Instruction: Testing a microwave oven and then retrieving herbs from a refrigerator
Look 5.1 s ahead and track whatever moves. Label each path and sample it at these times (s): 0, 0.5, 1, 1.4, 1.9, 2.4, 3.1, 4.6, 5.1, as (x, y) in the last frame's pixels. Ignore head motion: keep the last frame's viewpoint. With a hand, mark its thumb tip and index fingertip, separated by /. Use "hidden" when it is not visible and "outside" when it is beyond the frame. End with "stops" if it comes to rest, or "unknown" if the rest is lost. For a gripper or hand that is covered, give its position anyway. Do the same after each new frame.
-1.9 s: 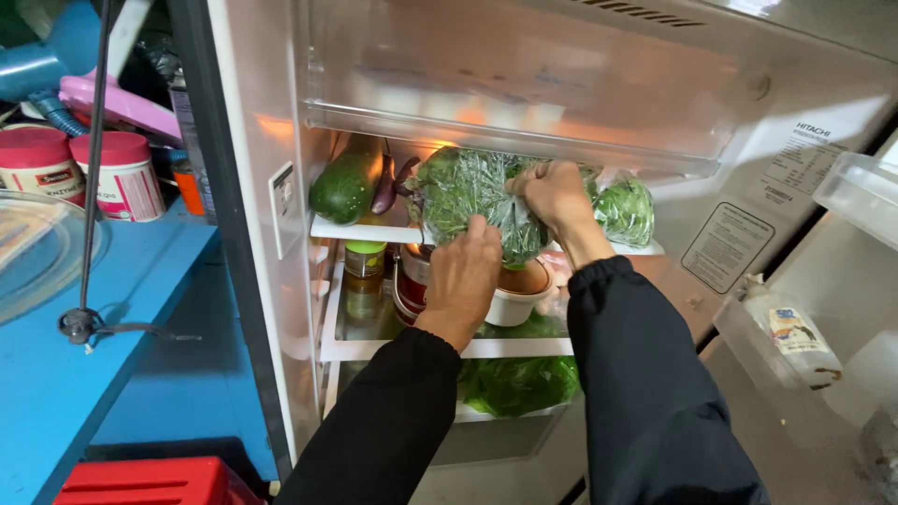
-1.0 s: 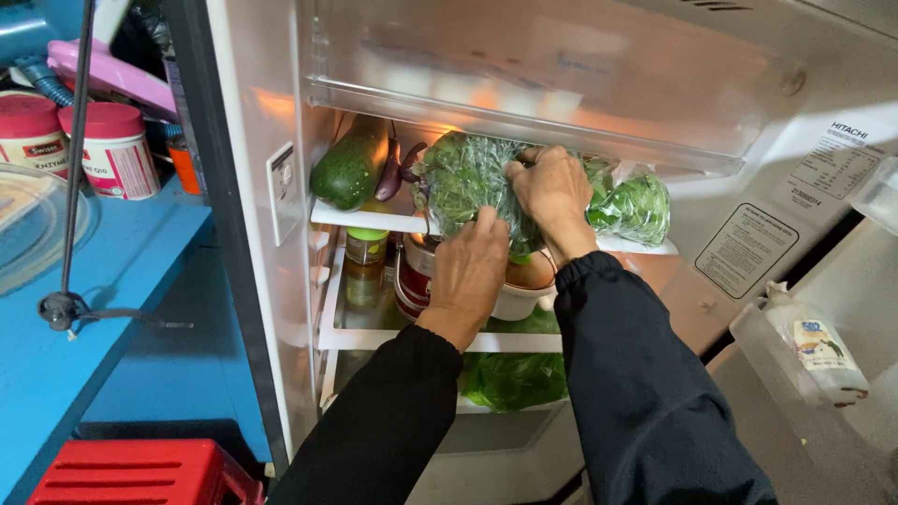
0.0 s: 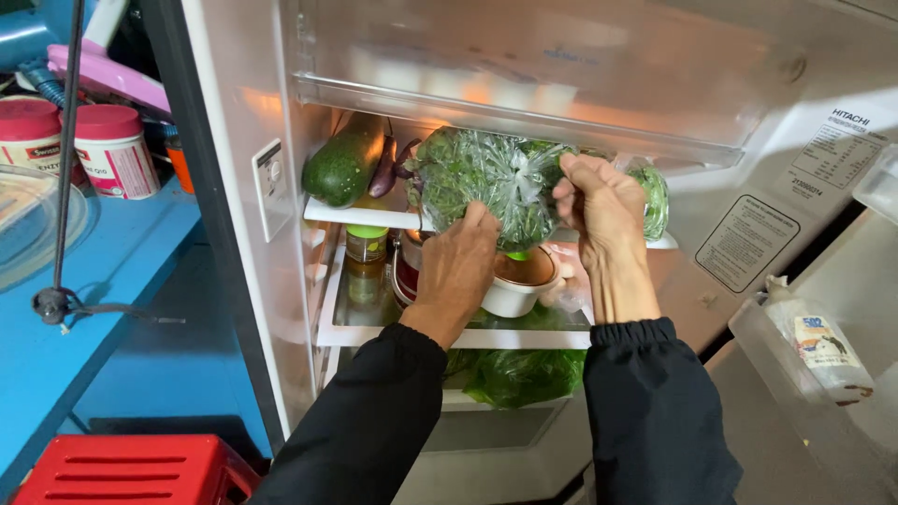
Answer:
clear plastic bag of herbs: (491, 182) (499, 182) (499, 182) (520, 187) (525, 190) (530, 191) (543, 185) (477, 176) (462, 181)
long herb sprig: hidden hidden hidden hidden hidden hidden (566, 141) (357, 348) outside
small green leaf scrap: hidden (589, 241) (539, 318) (555, 243) (549, 259) (556, 269) (548, 280) hidden hidden
left hand: (497, 254)/(492, 238) (502, 275)/(511, 251) (476, 221)/(473, 194) (513, 179)/(505, 186) (522, 187)/(510, 185) (524, 181)/(511, 189) (541, 158)/(542, 156) (335, 335)/(336, 336) (143, 500)/(165, 488)
right hand: (566, 157)/(565, 166) (590, 243)/(586, 248) (538, 320)/(536, 324) (548, 251)/(545, 249) (554, 263)/(550, 263) (553, 280)/(550, 281) (548, 285)/(543, 288) (511, 193)/(505, 188) (267, 451)/(260, 444)

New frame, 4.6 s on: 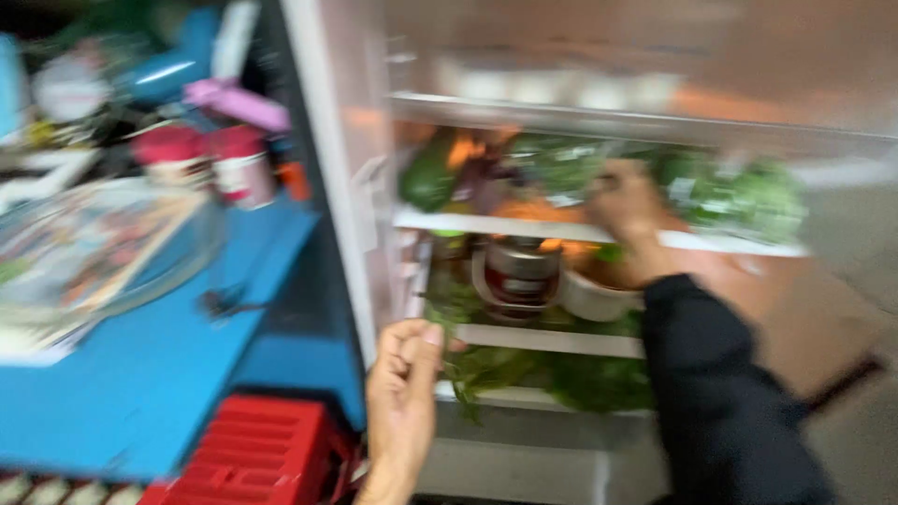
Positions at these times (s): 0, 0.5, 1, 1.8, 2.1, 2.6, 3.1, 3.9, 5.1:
long herb sprig: (453, 344) (312, 472) outside outside hidden hidden outside (97, 245) outside
refrigerator door: (859, 449) (859, 449) (859, 449) (859, 449) (859, 449) (636, 335) (462, 243) (207, 158) (207, 158)
round glass microwave plate: (95, 250) (95, 250) (95, 250) (95, 250) (95, 250) (95, 250) (95, 250) (106, 240) outside
left hand: (434, 331)/(434, 331) (286, 458)/(300, 450) outside outside outside (59, 211)/(188, 296) (143, 179)/(195, 221) (6, 227)/(42, 246) outside
right hand: (605, 185)/(599, 180) (378, 430)/(371, 423) outside outside unknown

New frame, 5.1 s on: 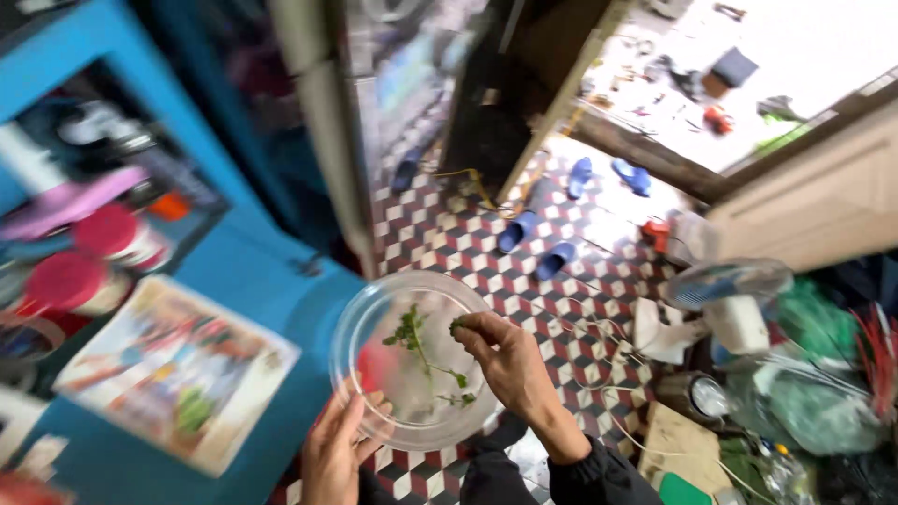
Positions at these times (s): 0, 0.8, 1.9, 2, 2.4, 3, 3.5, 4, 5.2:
long herb sprig: (422, 353) (655, 198) (757, 48) (763, 42) (766, 32) (757, 8) outside outside outside
small green leaf scrap: (456, 325) (722, 181) (828, 29) (833, 22) (848, 11) outside outside outside outside
round glass microwave plate: (417, 361) (639, 209) (741, 61) (747, 56) (751, 46) (744, 21) outside outside outside
left hand: (357, 399)/(359, 380) (614, 204)/(609, 202) (730, 39)/(720, 45) (738, 31)/(728, 38) (743, 23)/(733, 30) outside/(727, 6) outside outside outside
right hand: (458, 333)/(451, 330) (725, 184)/(714, 190) (833, 30)/(821, 34) (840, 21)/(828, 25) (852, 11)/(843, 14) outside outside outside outside

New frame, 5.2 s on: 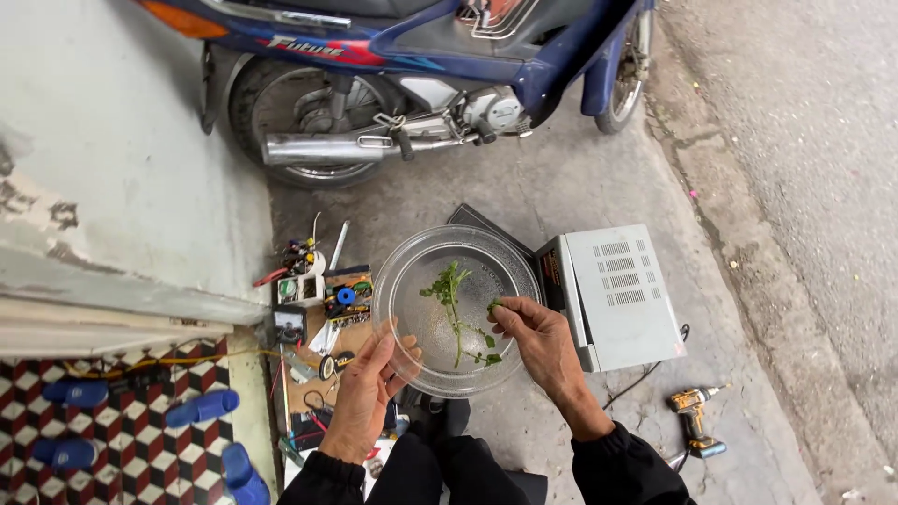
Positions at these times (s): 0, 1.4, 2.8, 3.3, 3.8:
long herb sprig: (455, 311) (342, 381) (359, 374) (363, 375) (368, 333)
small green leaf scrap: (494, 307) (382, 329) (350, 295) (400, 301) (527, 322)
round glass microwave plate: (456, 310) (342, 381) (355, 368) (366, 372) (376, 332)
left hand: (388, 342)/(395, 322) (283, 443)/(289, 418) (315, 451)/(322, 429) (284, 412)/(313, 397) (303, 323)/(324, 329)
right hand: (497, 311)/(489, 314) (384, 334)/(380, 332) (357, 294)/(352, 295) (405, 305)/(399, 305) (533, 324)/(526, 328)

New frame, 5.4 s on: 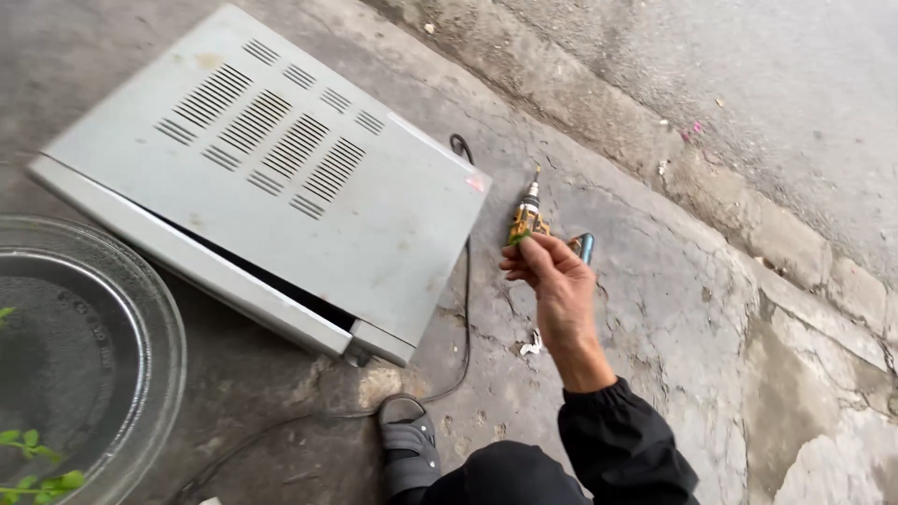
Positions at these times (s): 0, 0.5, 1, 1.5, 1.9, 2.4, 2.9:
long herb sprig: hidden (17, 424) outside outside outside (205, 490) (225, 369)
small green leaf scrap: (518, 240) (732, 184) hidden hidden hidden hidden hidden
round glass microwave plate: hidden (47, 420) outside outside outside (211, 488) (220, 373)
microwave door: (189, 264) (189, 264) (189, 264) (215, 270) (146, 313) (34, 338) (34, 338)
right hand: (529, 240)/(522, 233) (688, 253)/(690, 245) (529, 354)/(509, 321) (325, 345)/(318, 326) (244, 460)/(204, 425) (500, 404)/(478, 386) (621, 337)/(582, 319)

